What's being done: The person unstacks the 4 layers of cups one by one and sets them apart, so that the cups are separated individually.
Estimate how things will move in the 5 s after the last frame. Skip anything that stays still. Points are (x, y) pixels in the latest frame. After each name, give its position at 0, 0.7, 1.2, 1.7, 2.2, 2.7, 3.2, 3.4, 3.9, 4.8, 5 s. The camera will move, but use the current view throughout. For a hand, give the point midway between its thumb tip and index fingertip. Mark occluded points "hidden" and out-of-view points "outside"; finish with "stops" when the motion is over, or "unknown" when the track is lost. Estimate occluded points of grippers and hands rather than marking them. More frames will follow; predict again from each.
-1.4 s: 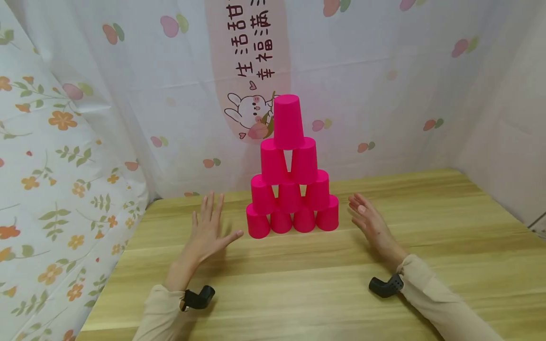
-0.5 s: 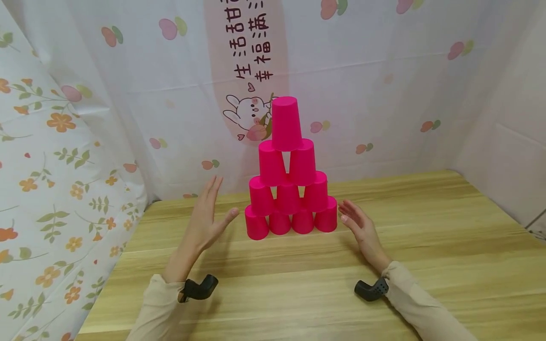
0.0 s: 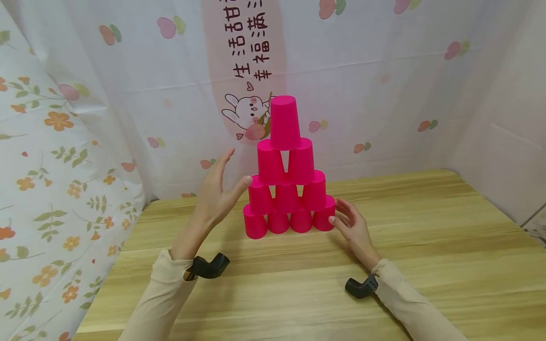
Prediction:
pink plastic cup: (285, 123) (285, 123) (285, 123) (285, 122) (269, 110) (224, 116) (205, 145) (202, 157) (202, 178) (203, 200) (204, 204)
left hand: (245, 162) (267, 124) (282, 110) (287, 110) (269, 99) (222, 105) (202, 134) (199, 147) (199, 171) (204, 194) (204, 199)

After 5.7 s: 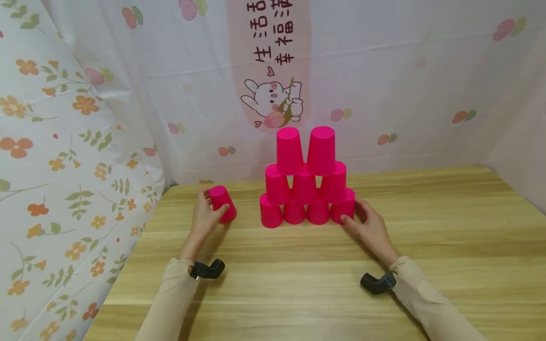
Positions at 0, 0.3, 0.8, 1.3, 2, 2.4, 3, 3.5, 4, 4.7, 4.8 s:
pink plastic cup: (290, 152) (290, 152) (290, 152) (290, 152) (290, 152) (290, 152) (290, 152) (291, 150) (290, 151) (267, 142) (259, 143)
left hand: (221, 197) (222, 199) (221, 196) (222, 177) (249, 150) (264, 146) (284, 142) (290, 143) (290, 144) (265, 137) (257, 137)

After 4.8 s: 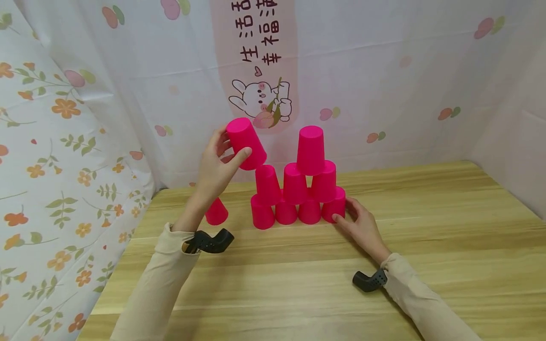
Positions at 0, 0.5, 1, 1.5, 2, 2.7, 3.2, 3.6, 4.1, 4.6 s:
pink plastic cup: (247, 144) (215, 151) (192, 159) (176, 172) (173, 185) (182, 203) (189, 211) (191, 211) stops
left hand: (245, 138) (213, 145) (189, 153) (173, 168) (169, 180) (178, 198) (185, 207) (188, 208) (182, 205) (193, 179)

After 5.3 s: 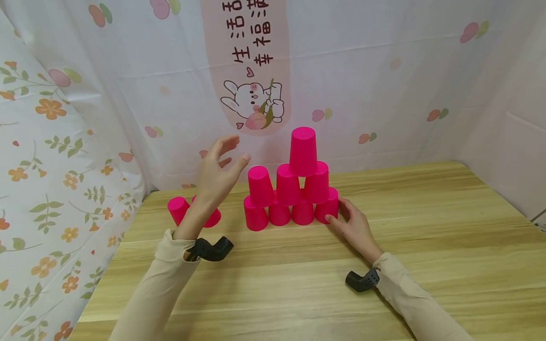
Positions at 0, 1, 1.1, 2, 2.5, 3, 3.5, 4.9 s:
pink plastic cup: (303, 152) (303, 152) (303, 151) (301, 151) (290, 147) (273, 145) (248, 145) (170, 164)
left hand: (247, 146) (302, 139) (303, 140) (304, 141) (292, 137) (273, 134) (247, 136) (165, 154)

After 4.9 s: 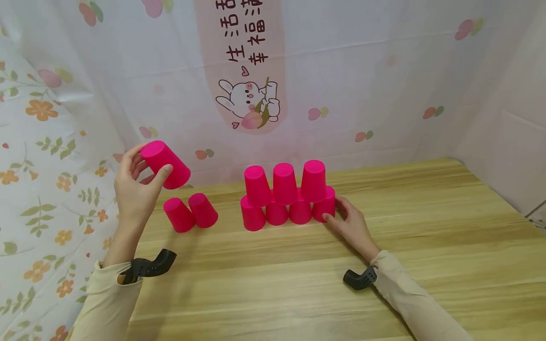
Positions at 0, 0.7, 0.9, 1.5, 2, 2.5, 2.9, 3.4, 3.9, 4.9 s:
pink plastic cup: (179, 215) (179, 215) (179, 215) (179, 215) (179, 215) (179, 215) (179, 215) (181, 204) (183, 200) (184, 198)
pink plastic cup: (165, 165) (151, 188) (158, 191) (166, 205) (163, 211) (162, 222) (167, 228) (171, 224) (174, 220) (175, 218)
left hand: (159, 154) (145, 180) (152, 183) (160, 196) (159, 205) (159, 215) (160, 221) (166, 218) (169, 215) (163, 208)

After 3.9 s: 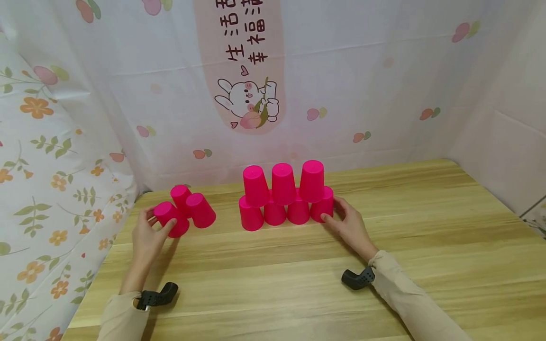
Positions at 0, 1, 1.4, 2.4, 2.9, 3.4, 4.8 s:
pink plastic cup: (256, 186) (256, 186) (256, 186) (256, 186) (256, 186) (255, 186) (238, 187)
left hand: (166, 215) (161, 208) (173, 204) (231, 190) (251, 180) (256, 177) (239, 180)

